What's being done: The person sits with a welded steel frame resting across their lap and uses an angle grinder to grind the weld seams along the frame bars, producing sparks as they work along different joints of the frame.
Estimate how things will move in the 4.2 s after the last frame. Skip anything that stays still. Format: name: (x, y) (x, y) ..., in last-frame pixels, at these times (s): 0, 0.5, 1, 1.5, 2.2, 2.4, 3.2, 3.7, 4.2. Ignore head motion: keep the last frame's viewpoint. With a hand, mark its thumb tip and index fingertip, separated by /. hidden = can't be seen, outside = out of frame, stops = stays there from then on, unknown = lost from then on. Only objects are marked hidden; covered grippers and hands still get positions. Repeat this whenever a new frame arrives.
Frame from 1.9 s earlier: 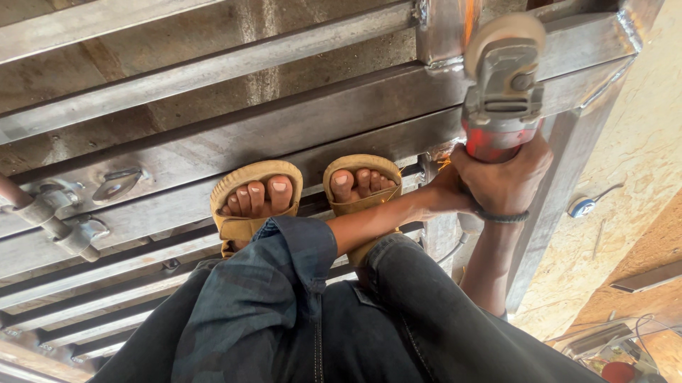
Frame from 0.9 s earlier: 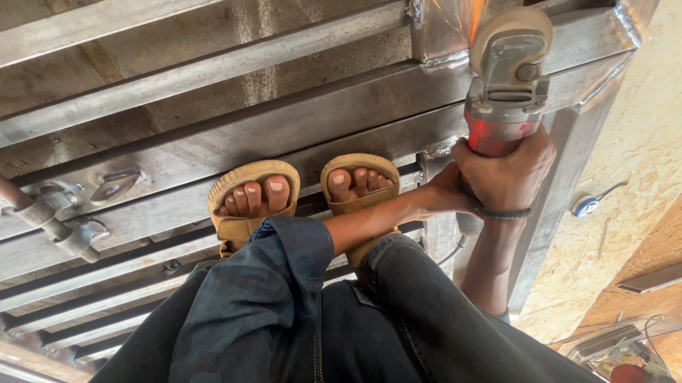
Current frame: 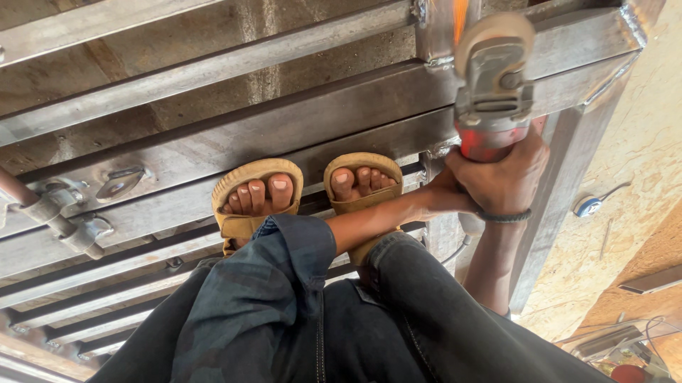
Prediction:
red and gray angle grinder: (493, 120) (482, 126) (495, 118) (486, 122) (500, 113) (480, 123) (484, 120) (495, 114) (528, 99)
left hand: (486, 213)/(492, 169) (484, 214)/(490, 168) (482, 215)/(490, 171) (482, 214)/(490, 172) (485, 215)/(490, 167) (484, 213)/(484, 162) (485, 212)/(480, 159) (487, 210)/(485, 158) (490, 211)/(502, 175)
right hand: (455, 146)/(492, 115) (448, 149)/(486, 119) (454, 141)/(497, 112) (448, 148)/(488, 115) (453, 140)/(498, 115) (442, 146)/(482, 114) (445, 144)/(482, 112) (450, 138)/(494, 107) (472, 130)/(515, 110)

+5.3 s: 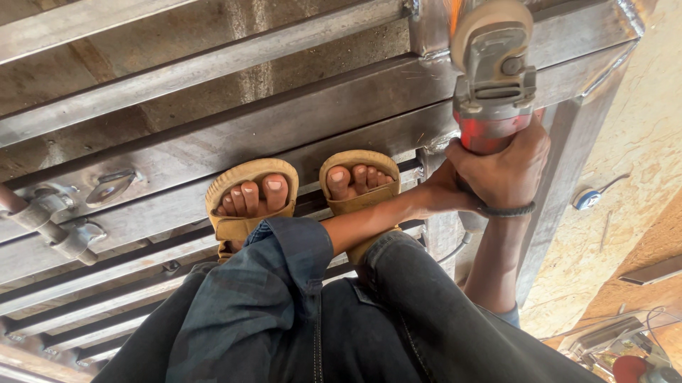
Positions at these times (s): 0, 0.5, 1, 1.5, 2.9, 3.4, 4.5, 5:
red and gray angle grinder: (493, 111) (500, 104) (507, 102) (494, 116) (506, 113) (501, 115) (499, 118) (503, 112)
left hand: (487, 210)/(495, 170) (489, 211)/(493, 167) (488, 211)/(493, 167) (490, 207)/(488, 153) (490, 210)/(495, 165) stops

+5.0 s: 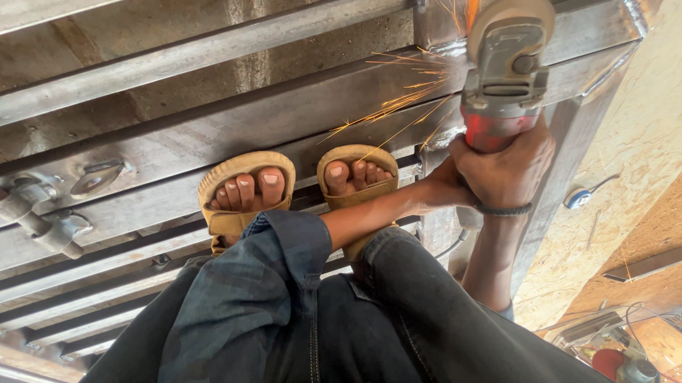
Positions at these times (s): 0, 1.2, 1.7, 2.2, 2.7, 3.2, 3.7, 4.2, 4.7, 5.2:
red and gray angle grinder: (501, 110) (481, 121) (490, 114) (492, 109) (471, 119) (520, 118) (468, 113) (462, 105) (461, 115) (487, 115)
left hand: (484, 207)/(490, 157) (482, 206)/(485, 157) (482, 207)/(485, 156) (483, 205)/(483, 151) (479, 203)/(482, 157) (472, 214)/(479, 161) (451, 220)/(459, 165) (453, 218)/(458, 180) (457, 226)/(458, 186) (467, 230)/(468, 181)
right hand: (456, 137)/(495, 105) (444, 143)/(484, 105) (449, 139)/(488, 105) (448, 133)/(494, 100) (436, 143)/(476, 101) (470, 136)/(511, 118) (441, 137)/(481, 102) (433, 134)/(471, 100) (436, 138)/(477, 100) (449, 135)/(492, 102)

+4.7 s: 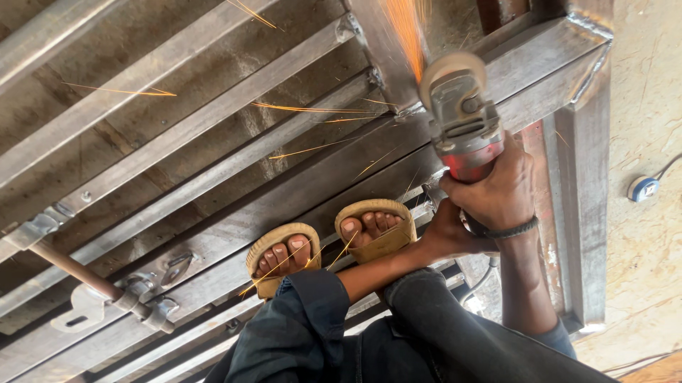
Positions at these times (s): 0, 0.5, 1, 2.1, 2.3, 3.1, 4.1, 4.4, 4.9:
red and gray angle grinder: (469, 144) (494, 137) (494, 146) (500, 147) (508, 143) (510, 143) (501, 140) (498, 140) (504, 138)
left hand: (500, 248)/(493, 207) (514, 250)/(503, 200) (518, 239)/(511, 198) (522, 238)/(513, 189) (523, 237)/(517, 188) (524, 241)/(512, 200) (514, 235)/(506, 195) stops
right hand: (446, 174)/(475, 131) (458, 168)/(490, 129) (459, 172)/(494, 126) (465, 179)/(517, 130) (463, 173)/(506, 126) (460, 175)/(498, 124) (457, 172)/(495, 129) (455, 173)/(489, 132) (460, 170)/(496, 128)

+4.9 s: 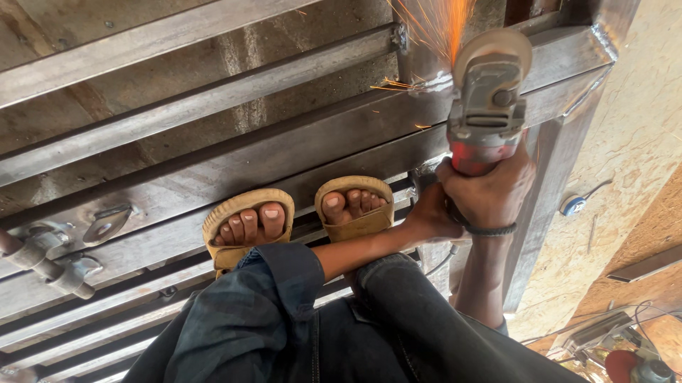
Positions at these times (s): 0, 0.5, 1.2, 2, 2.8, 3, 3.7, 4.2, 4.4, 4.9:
red and gray angle grinder: (484, 136) (473, 146) (479, 146) (488, 135) (487, 140) (473, 146) (471, 144) (485, 138) (472, 144) (483, 138)
right hand: (442, 160)/(486, 124) (440, 168)/(486, 128) (443, 168)/(480, 136) (445, 163)/(483, 127) (444, 164)/(483, 135) (436, 171)/(473, 139) (435, 167)/(475, 134) (440, 163)/(477, 131) (435, 166)/(473, 130) (438, 166)/(481, 126)

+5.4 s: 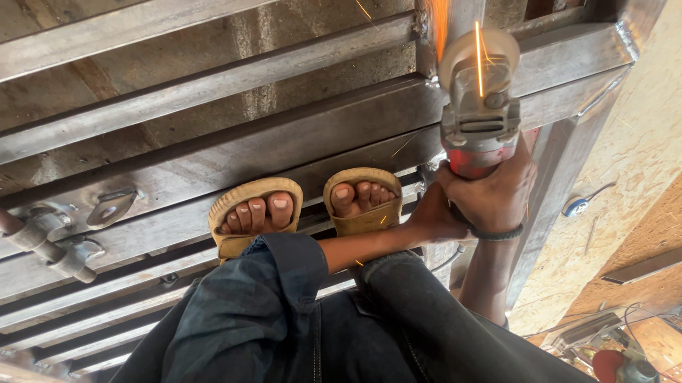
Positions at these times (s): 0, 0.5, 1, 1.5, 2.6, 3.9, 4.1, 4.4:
red and gray angle grinder: (481, 139) (495, 133) (470, 141) (484, 136) (480, 140) (499, 136) (495, 139) (502, 136)
left hand: (474, 227)/(475, 187) (478, 231)/(477, 198) (481, 229)/(478, 179) (480, 229)/(479, 186) (478, 232)/(474, 188) (488, 236)/(485, 198) stops
right hand: (443, 164)/(490, 120) (449, 161)/(498, 123) (437, 168)/(489, 118) (440, 162)/(489, 119) (441, 167)/(495, 122) (455, 164)/(501, 125) stops

